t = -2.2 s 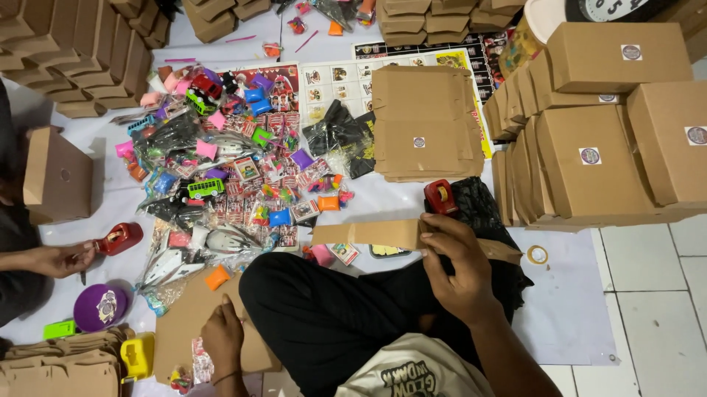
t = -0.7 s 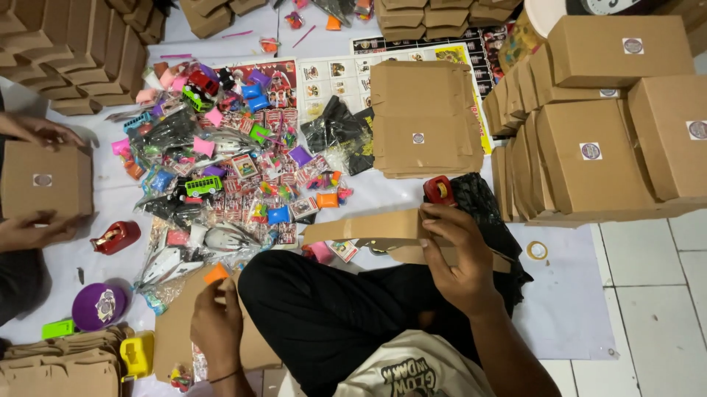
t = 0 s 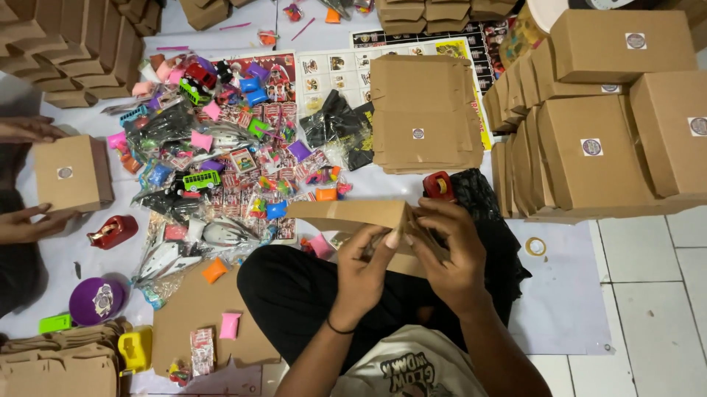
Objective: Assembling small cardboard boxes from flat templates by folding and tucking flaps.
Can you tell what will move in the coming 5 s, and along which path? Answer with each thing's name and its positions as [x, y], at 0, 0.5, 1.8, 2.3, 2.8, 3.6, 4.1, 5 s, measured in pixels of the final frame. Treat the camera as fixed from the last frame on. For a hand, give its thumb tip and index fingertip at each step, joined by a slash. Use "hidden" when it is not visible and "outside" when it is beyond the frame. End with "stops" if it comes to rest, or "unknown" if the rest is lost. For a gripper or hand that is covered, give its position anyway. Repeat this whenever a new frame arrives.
brown cardboard box template with round sticker: [373, 218] [363, 218] [362, 223] [359, 223] [352, 223] [350, 222] [351, 225] [344, 214]
left hand: [394, 241]/[398, 227] [394, 238]/[395, 229] [399, 250]/[388, 216] [399, 250]/[390, 219] [395, 246]/[381, 212] [394, 247]/[385, 218] [401, 248]/[398, 232] [392, 249]/[391, 231]
right hand: [407, 232]/[417, 221] [412, 236]/[408, 228] [414, 235]/[407, 228] [414, 236]/[405, 229] [409, 233]/[399, 223] [407, 234]/[396, 224] [414, 229]/[403, 226] [399, 246]/[397, 231]

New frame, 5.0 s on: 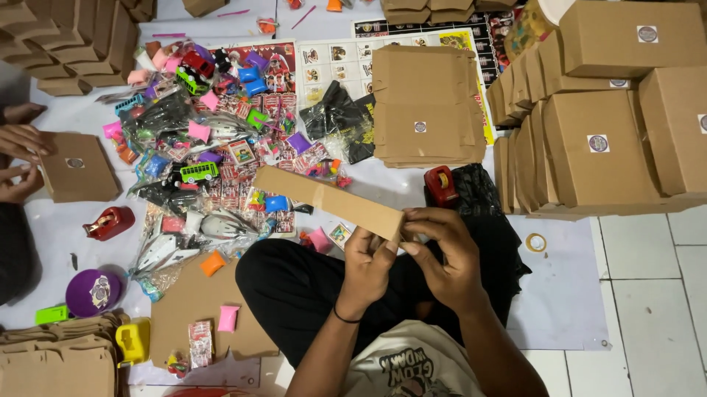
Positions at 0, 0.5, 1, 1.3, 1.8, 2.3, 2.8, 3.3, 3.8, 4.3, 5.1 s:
brown cardboard box template with round sticker: [348, 207] [349, 213] [351, 210] [346, 199] [352, 209] [347, 202] [352, 201] [356, 202] [356, 208] [364, 202] [355, 223]
left hand: [396, 244]/[395, 225] [396, 246]/[395, 224] [383, 242]/[381, 207] [389, 238]/[386, 215] [381, 233]/[383, 222] [399, 234]/[380, 215] [347, 215]/[338, 208] [336, 214]/[332, 206] [348, 209]/[343, 205] [374, 219]/[364, 196] [390, 256]/[387, 227]
right hand: [405, 241]/[402, 226] [408, 243]/[404, 224] [400, 244]/[396, 225] [402, 240]/[392, 227] [395, 237]/[406, 220] [395, 235]/[405, 215] [387, 258]/[389, 214] [420, 238]/[410, 229] [428, 236]/[415, 228] [404, 246]/[408, 218] [409, 240]/[402, 235]

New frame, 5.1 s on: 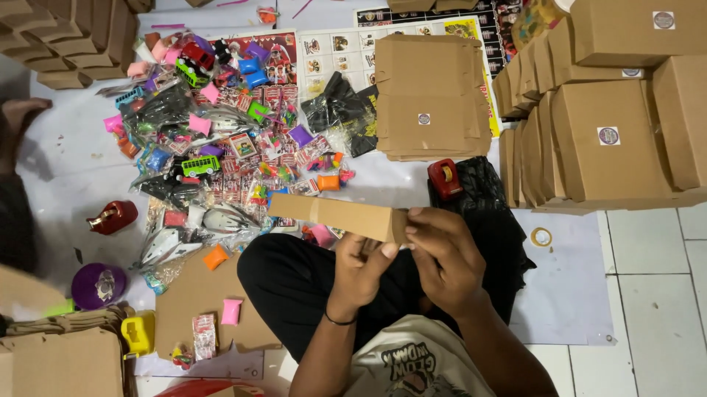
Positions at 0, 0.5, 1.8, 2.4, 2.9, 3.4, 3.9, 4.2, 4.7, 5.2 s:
brown cardboard box template with round sticker: [356, 218] [351, 218] [345, 228] [340, 227] [338, 228] [336, 218] [337, 226] stops
left hand: [392, 251]/[389, 221] [392, 262]/[398, 239] [392, 264]/[390, 265] [383, 259]/[384, 249] [377, 262]/[378, 244] [375, 264]/[381, 242] [383, 262]/[384, 252] [376, 262]/[380, 250] [385, 260]/[387, 244] [381, 258]/[385, 249]
right hand: [411, 237]/[403, 231] [414, 244]/[409, 241] [414, 247]/[403, 233] [399, 258]/[395, 233] [397, 256]/[392, 228] [388, 262]/[390, 229] [393, 259]/[389, 232] [390, 262]/[390, 233] stops

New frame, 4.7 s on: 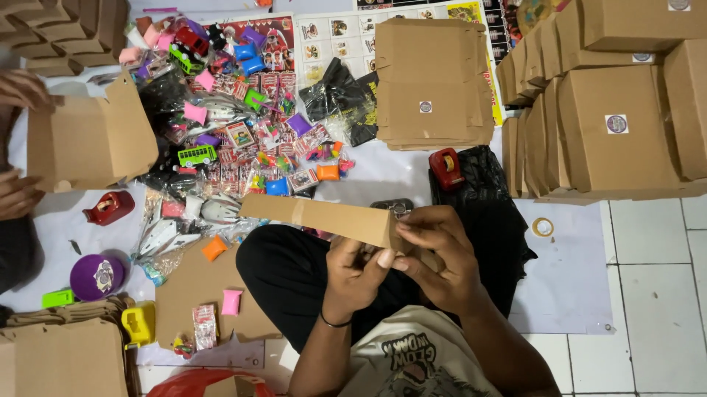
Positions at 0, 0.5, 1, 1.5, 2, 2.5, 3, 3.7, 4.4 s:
brown cardboard box template with round sticker: [338, 221] [340, 219] [342, 212] [345, 200] [354, 192] [339, 195] [356, 203] [350, 206] [351, 217]
left hand: [386, 254]/[388, 238] [382, 252]/[385, 243] [378, 248]/[372, 231] [387, 229]/[383, 235] [352, 211]/[361, 221] [342, 211]/[339, 199] [398, 214]/[399, 221] [396, 220]/[395, 217] [385, 225]/[386, 210]
right hand: [396, 258]/[398, 226] [396, 260]/[395, 225] [390, 251]/[397, 221] [385, 240]/[395, 219] [386, 247]/[399, 203] [430, 227]/[418, 216] [428, 215]/[415, 211] [426, 214]/[422, 207] [433, 208]/[426, 207]

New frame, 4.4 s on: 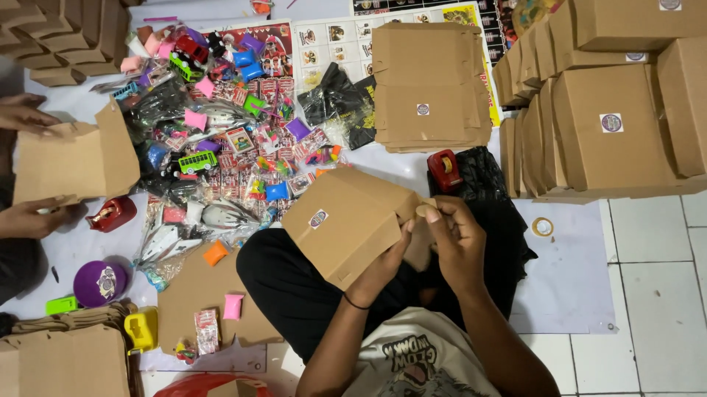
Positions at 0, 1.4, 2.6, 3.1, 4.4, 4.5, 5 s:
left hand: [384, 229]/[384, 214] [392, 227]/[393, 214] [396, 225]/[399, 214] [391, 219]/[394, 211] [406, 245]/[407, 240] [396, 233]/[406, 231] [397, 228]/[408, 227]
right hand: [430, 211]/[424, 210] [408, 222]/[407, 222] [413, 218]/[406, 212] [412, 215]/[408, 213] [407, 218]/[405, 211] [409, 217]/[407, 211] [407, 227]/[410, 211]

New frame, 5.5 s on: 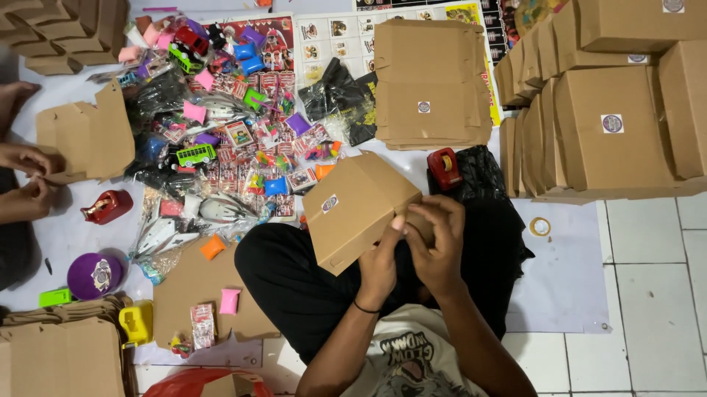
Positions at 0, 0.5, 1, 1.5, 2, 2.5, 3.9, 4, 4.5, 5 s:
left hand: [395, 225]/[401, 224] [364, 207]/[357, 201] [379, 205]/[375, 200] [388, 219]/[388, 205] [380, 208]/[385, 217] [374, 209]/[382, 208] [395, 220]/[402, 234] [394, 219]/[410, 220] [368, 199]/[382, 203] [371, 204]/[380, 197]
right hand: [402, 223]/[409, 205] [387, 231]/[405, 199] [388, 231]/[408, 199] [392, 230]/[413, 200] [399, 243]/[402, 217] [435, 231]/[430, 221] [413, 236]/[415, 213] [413, 233]/[414, 212] [419, 236]/[412, 226] [433, 223]/[413, 217]

